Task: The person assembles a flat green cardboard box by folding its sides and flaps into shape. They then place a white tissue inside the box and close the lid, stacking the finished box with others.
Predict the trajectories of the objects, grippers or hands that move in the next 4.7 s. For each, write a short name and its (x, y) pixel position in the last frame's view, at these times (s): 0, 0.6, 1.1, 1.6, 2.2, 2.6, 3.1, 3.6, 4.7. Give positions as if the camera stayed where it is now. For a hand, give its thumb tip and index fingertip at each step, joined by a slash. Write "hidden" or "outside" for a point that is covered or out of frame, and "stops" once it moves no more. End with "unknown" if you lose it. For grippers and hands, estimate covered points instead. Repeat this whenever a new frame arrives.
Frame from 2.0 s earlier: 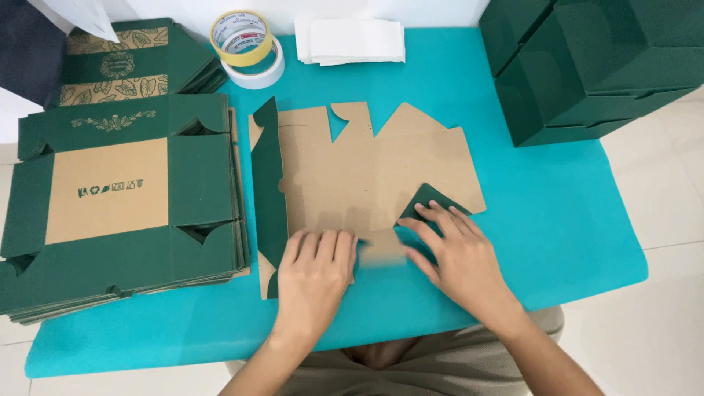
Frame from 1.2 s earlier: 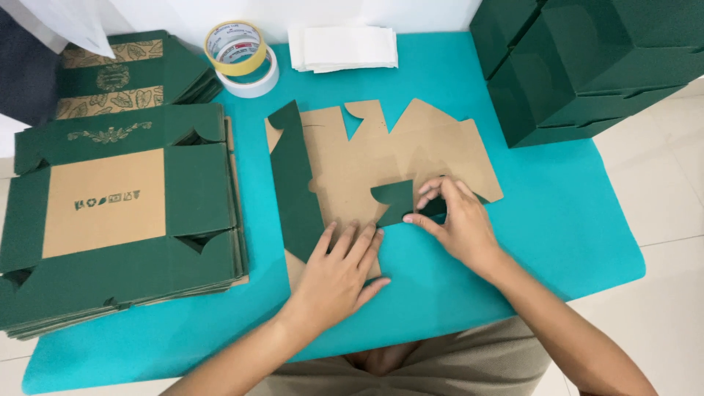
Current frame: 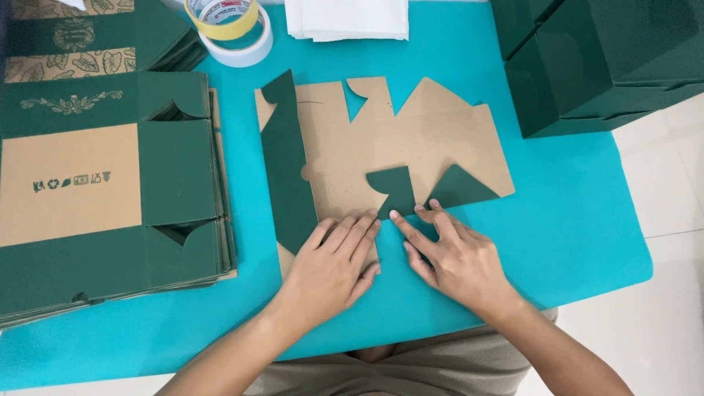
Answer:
green and brown cardboard box: (380, 155) (380, 155) (389, 165) (387, 172) (384, 181) (381, 177) stops
left hand: (378, 267)/(376, 225) (336, 261)/(342, 234) (286, 282)/(294, 259) (341, 280)/(310, 236) (348, 298)/(308, 259) (324, 232)/(277, 205) (393, 285)/(381, 241) (382, 284)/(365, 239) (286, 319)/(222, 290)
right hand: (405, 242)/(393, 221) (398, 248)/(383, 216) (423, 244)/(397, 220) (416, 250)/(404, 223) (417, 268)/(408, 246) (410, 266)/(399, 238) (413, 260)/(397, 237) (418, 266)/(396, 240) (352, 280)/(340, 240)

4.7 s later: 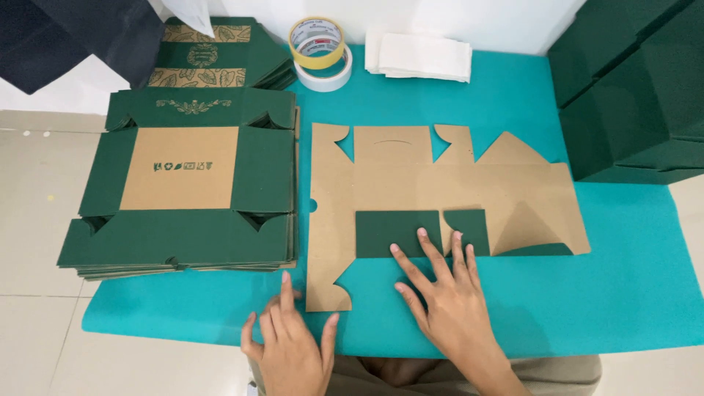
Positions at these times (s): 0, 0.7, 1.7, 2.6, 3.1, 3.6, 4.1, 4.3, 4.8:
green and brown cardboard box: (440, 192) (443, 191) (440, 190) (464, 197) (470, 203) (463, 215) (461, 217) (456, 214) (445, 202)
left hand: (337, 312)/(285, 276) (355, 297)/(349, 293) (357, 293)/(315, 257) (357, 227)/(352, 187) (379, 136)/(392, 108) (406, 114)/(399, 80) (447, 348)/(396, 273) (400, 311)/(348, 269) (344, 250)/(321, 208)
right hand: (400, 287)/(394, 248) (401, 286)/(394, 249) (403, 284)/(393, 247) (542, 278)/(545, 269) (456, 306)/(462, 298) (382, 312)/(402, 285) (496, 119)/(505, 75) (501, 109)/(498, 81) (545, 118)/(536, 105)

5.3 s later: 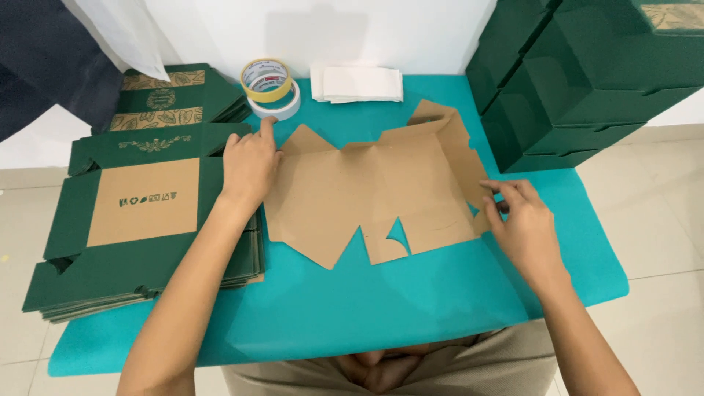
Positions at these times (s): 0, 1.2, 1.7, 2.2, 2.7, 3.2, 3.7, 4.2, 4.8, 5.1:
left hand: (277, 154)/(270, 123) (332, 254)/(313, 227) (303, 227)/(300, 210) (303, 221)/(297, 200) (279, 212)/(288, 209) (273, 222)/(296, 218) (280, 219)/(273, 196) (283, 217)/(274, 196) (326, 245)/(336, 233) (340, 259)/(344, 257)
right hand: (487, 199)/(486, 186) (333, 255)/(324, 222) (335, 224)/(337, 213) (346, 225)/(343, 226) (358, 239)/(350, 233) (343, 248)/(320, 232) (331, 249)/(309, 232) (316, 249)/(298, 235) (391, 227)/(374, 215) (386, 230)/(378, 215)

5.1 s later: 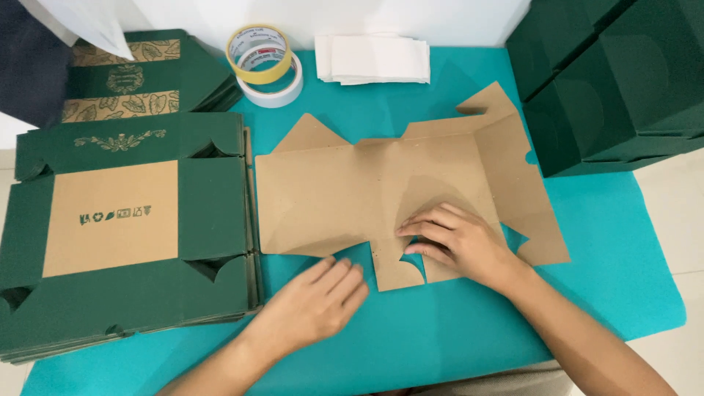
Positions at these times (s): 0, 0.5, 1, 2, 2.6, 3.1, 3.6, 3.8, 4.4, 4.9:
left hand: (354, 290)/(357, 284) (344, 270)/(368, 235) (350, 279)/(370, 239) (390, 272)/(417, 237) (398, 269)/(427, 243) (411, 265)/(423, 227) (409, 264)/(432, 227) stops
right hand: (409, 252)/(399, 233) (410, 228)/(421, 214) (416, 250)/(392, 237) (493, 233)/(478, 225) (504, 222)/(502, 219) (477, 252)/(467, 235) (459, 256)/(437, 238) (463, 254)/(444, 237) (480, 245)/(478, 241) (493, 239)/(498, 236)

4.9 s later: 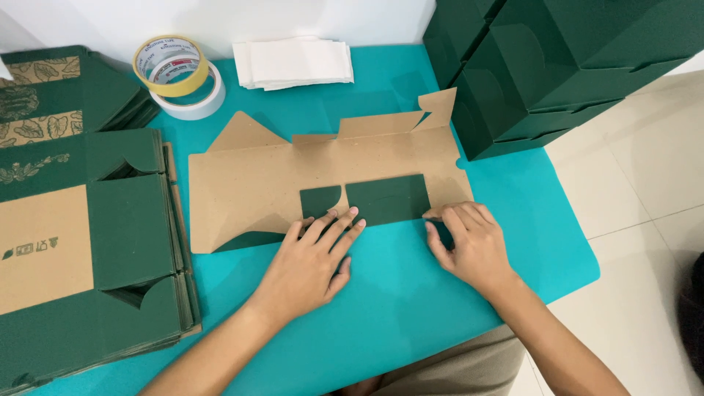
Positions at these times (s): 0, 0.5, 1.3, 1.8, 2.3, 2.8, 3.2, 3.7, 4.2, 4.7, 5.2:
left hand: (349, 262)/(364, 225) (351, 261)/(363, 221) (352, 260)/(362, 221) (352, 261)/(364, 220) (350, 259)/(363, 222) (369, 225)/(364, 188) (371, 216)/(371, 220) (375, 222)/(377, 216) (382, 224)/(386, 222) (380, 222)/(384, 218) (311, 192)/(285, 171)
right hand: (427, 224)/(431, 221) (456, 267)/(447, 203) (457, 202)/(470, 168) (465, 222)/(442, 214) (475, 204)/(496, 182) (461, 203)/(454, 204) (448, 189)/(443, 187) (452, 192)/(449, 188) (428, 213)/(419, 208) (428, 208)/(415, 203) (434, 205)/(429, 202)

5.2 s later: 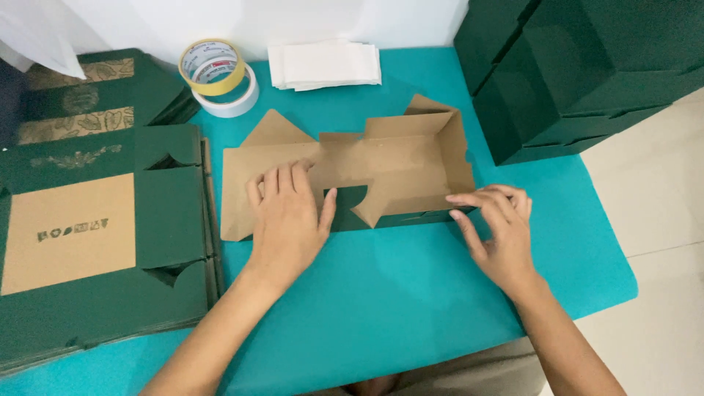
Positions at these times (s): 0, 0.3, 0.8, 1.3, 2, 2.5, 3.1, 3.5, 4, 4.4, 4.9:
green and brown cardboard box: (352, 176) (351, 175) (350, 176) (312, 176) (285, 193) (283, 195) (292, 190) (319, 176) (344, 170) (343, 175) (349, 163)
left hand: (333, 191)/(310, 169) (336, 214)/(321, 202) (346, 226)/(335, 226) (327, 238)/(340, 231) (319, 242)/(337, 227) (332, 241)/(341, 241) (334, 250)/(347, 245) (326, 238)/(330, 238) (307, 249)/(316, 226) (372, 302)/(347, 243) (319, 257)/(316, 220)
right hand: (456, 209)/(450, 206) (457, 205)/(453, 204) (448, 208)/(448, 208) (411, 238)/(404, 232) (395, 230)/(390, 224) (384, 233)/(377, 237) (407, 186)/(410, 154) (431, 177)/(424, 162) (403, 294)/(421, 242) (381, 301)/(383, 267) (381, 259)/(366, 233)

